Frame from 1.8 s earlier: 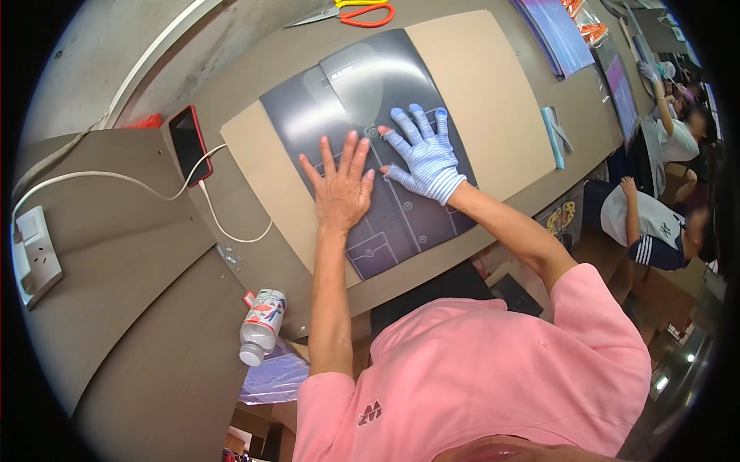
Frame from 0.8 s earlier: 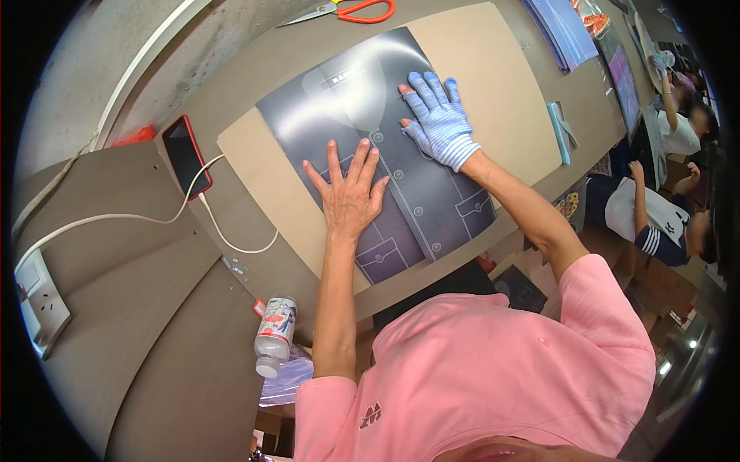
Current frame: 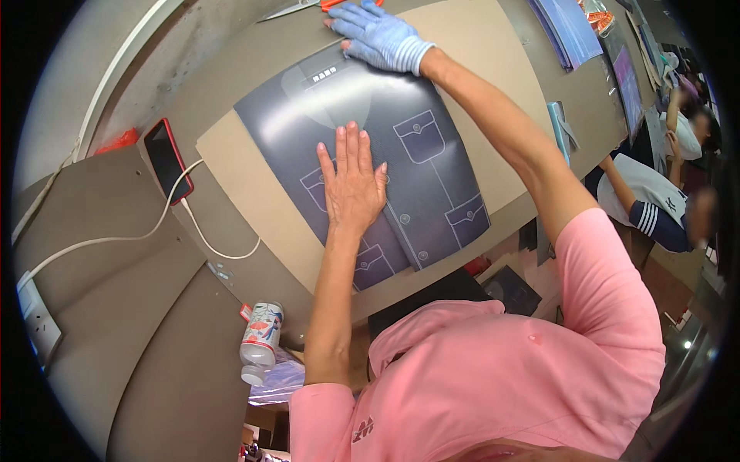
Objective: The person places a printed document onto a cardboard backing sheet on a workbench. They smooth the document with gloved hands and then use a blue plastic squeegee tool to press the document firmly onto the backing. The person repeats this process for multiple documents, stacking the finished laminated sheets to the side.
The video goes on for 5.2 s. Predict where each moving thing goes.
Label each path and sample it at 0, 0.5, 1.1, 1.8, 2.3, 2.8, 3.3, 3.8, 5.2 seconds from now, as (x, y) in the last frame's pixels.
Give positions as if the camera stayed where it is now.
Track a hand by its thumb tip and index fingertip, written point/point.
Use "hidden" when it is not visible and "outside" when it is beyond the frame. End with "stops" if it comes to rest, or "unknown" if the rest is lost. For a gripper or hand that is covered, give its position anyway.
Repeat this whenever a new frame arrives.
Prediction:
jacket-print paper sheet with brown back: (368, 162) (366, 161) (374, 167) (378, 165) (379, 158) (363, 169) (358, 166) (374, 174) (396, 185)
light blue plier stapler: (561, 128) (561, 128) (561, 128) (561, 128) (561, 128) (561, 128) (547, 125) (560, 144) (464, 245)
left hand: (383, 166)/(361, 132) (376, 160)/(356, 130) (375, 166)/(359, 132) (374, 162)/(370, 136) (379, 172)/(382, 148) (391, 262)/(377, 268) (384, 242)/(382, 252) (401, 251)/(399, 257) (427, 249)/(430, 247)
right hand: (346, 51)/(332, 21) (450, 267)/(421, 252) (353, 46)/(337, 17) (466, 278)/(454, 257) (399, 79)/(408, 48) (486, 250)/(485, 229) (539, 142)/(558, 115) (554, 174)/(561, 148) (458, 265)/(458, 257)

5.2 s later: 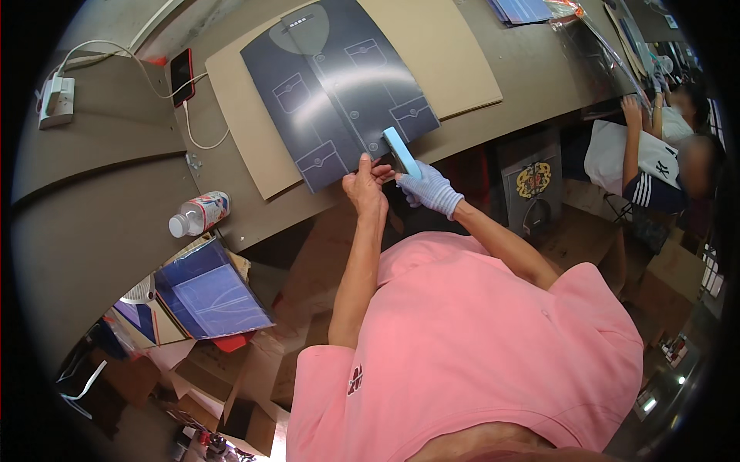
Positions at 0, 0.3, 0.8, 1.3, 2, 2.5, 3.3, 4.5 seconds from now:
jacket-print paper sheet with brown back: (338, 92) (338, 91) (343, 87) (336, 108) (318, 134) (336, 85) (322, 90) (335, 89)
light blue plier stapler: (400, 151) (405, 148) (386, 156) (432, 154) (445, 109) (453, 82) (445, 74) (409, 141)
left hand: (365, 154)/(371, 159) (349, 160)/(352, 168) (362, 158)/(367, 162) (322, 174)/(315, 169) (248, 209)/(211, 188) (339, 174)/(349, 180) (348, 160)/(350, 164) (359, 145)/(353, 142)
right hand: (398, 178)/(402, 177) (398, 174)/(406, 176) (384, 181)/(390, 181) (438, 181)/(448, 164) (399, 68)/(400, 55) (385, 140)/(378, 149) (439, 109)/(455, 75) (402, 162)/(409, 161)

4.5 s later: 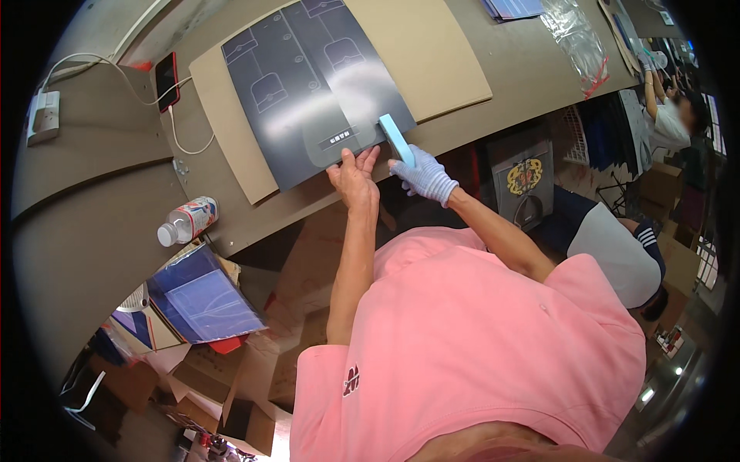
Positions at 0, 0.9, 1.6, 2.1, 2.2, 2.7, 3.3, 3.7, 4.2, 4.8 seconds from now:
jacket-print paper sheet with brown back: (317, 92) (338, 76) (345, 75) (430, 71) (518, 112) (486, 290) (461, 287) (498, 279) hidden hidden
jacket-print paper sheet with brown back: (422, 58) (422, 58) (422, 58) (422, 58) (422, 58) (422, 58) (311, 54) (330, 80) (322, 77) (349, 68)
light blue plier stapler: (395, 141) (363, 162) (480, 102) (499, 71) stops
left hand: (345, 147)/(339, 143) (335, 160)/(325, 163) (295, 167)/(292, 156) (322, 140)/(317, 94) (340, 143)/(347, 96) (407, 138)/(407, 124) (236, 124)/(213, 127) (248, 133)/(225, 128) (223, 147)/(217, 142) (329, 61)/(281, 41)
right hand: (389, 163)/(396, 161) (364, 190)/(372, 169) (468, 116)/(487, 110) (484, 85)/(482, 83) (491, 120)/(468, 117) (466, 317)/(465, 317) (442, 285)/(443, 284) (439, 129)/(441, 109) (338, 119)/(325, 102) (339, 128)/(327, 109)

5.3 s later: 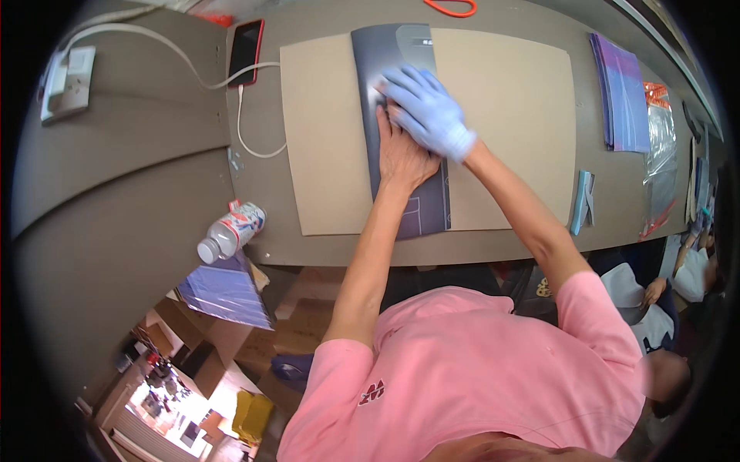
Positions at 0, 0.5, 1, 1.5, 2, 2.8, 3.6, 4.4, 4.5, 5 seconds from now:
jacket-print paper sheet with brown back: (462, 133) (484, 136) (494, 121) (491, 124) (477, 129) (456, 130) (436, 134) (415, 136) (416, 138) (413, 147)
left hand: (445, 142)/(425, 105) (438, 224)/(409, 196) (427, 179)/(389, 158) (423, 175)/(387, 153) (386, 268)/(372, 250) (363, 165)/(343, 140) (403, 171)/(409, 137) (413, 167)/(414, 132) stops
right hand: (396, 109)/(385, 86) (365, 81)/(355, 60) (371, 144)/(359, 101) (362, 44)/(358, 17) (379, 226)/(360, 190) (367, 241)/(357, 222) (565, 156)/(554, 136) (424, 138)/(436, 104) (434, 120)/(443, 92) (457, 48)/(464, 26)

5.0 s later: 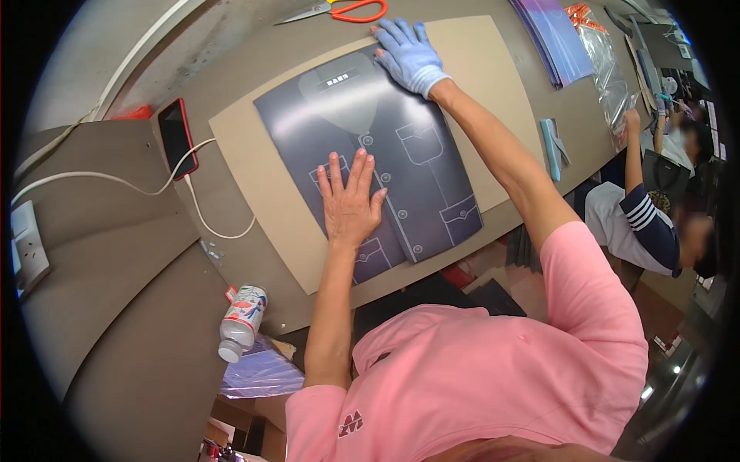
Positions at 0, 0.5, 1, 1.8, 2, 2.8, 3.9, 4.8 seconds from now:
jacket-print paper sheet with brown back: (370, 162) (375, 163) (371, 157) (373, 156) (375, 159) (373, 162) (379, 170) (388, 177)
light blue plier stapler: (553, 148) (553, 148) (553, 148) (553, 148) (553, 148) (543, 136) (550, 224) (448, 242)
left hand: (383, 190)/(371, 158) (373, 188)/(364, 157) (378, 193)/(367, 162) (377, 193)/(365, 161) (375, 190)/(364, 157) (394, 242)/(390, 247) (399, 248)/(388, 246) (413, 242)/(406, 241)
right hand: (378, 53)/(377, 28) (447, 253)/(430, 231) (362, 73)/(350, 48) (370, 78)/(357, 44) (370, 61)/(364, 32) (536, 166)/(556, 133) (558, 227)/(533, 220) (443, 265)/(447, 255)

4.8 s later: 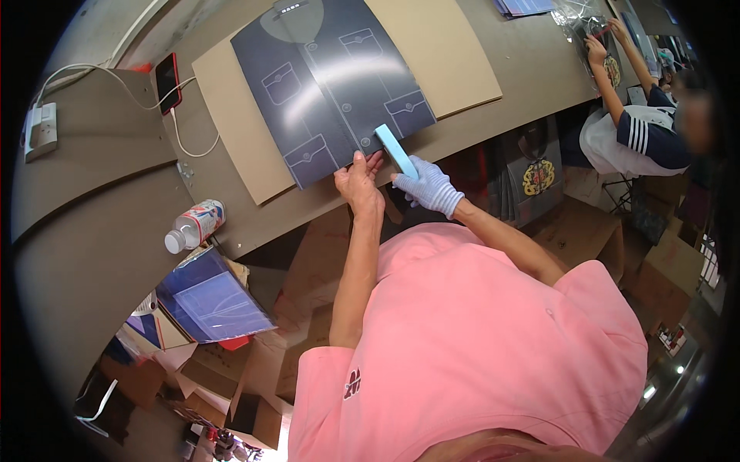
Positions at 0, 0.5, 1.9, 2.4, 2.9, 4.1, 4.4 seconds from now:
jacket-print paper sheet with brown back: (331, 90) (340, 80) (310, 92) (317, 88) (300, 95) (306, 85) (313, 84)
light blue plier stapler: (395, 152) (383, 152) (448, 76) (448, 76) (448, 76) (434, 157) (401, 150)
left hand: (358, 150)/(355, 155) (351, 151)/(354, 153) (200, 187)/(180, 173) (313, 172)/(325, 177) (329, 160)/(329, 167) (329, 145)/(320, 141) (338, 140)/(332, 136)
right hand: (392, 177)/(400, 172) (380, 179)/(386, 173) (425, 50)/(414, 44) (360, 184)/(362, 192) (396, 141)/(383, 127) (440, 167)/(419, 169) (397, 177)/(401, 171)

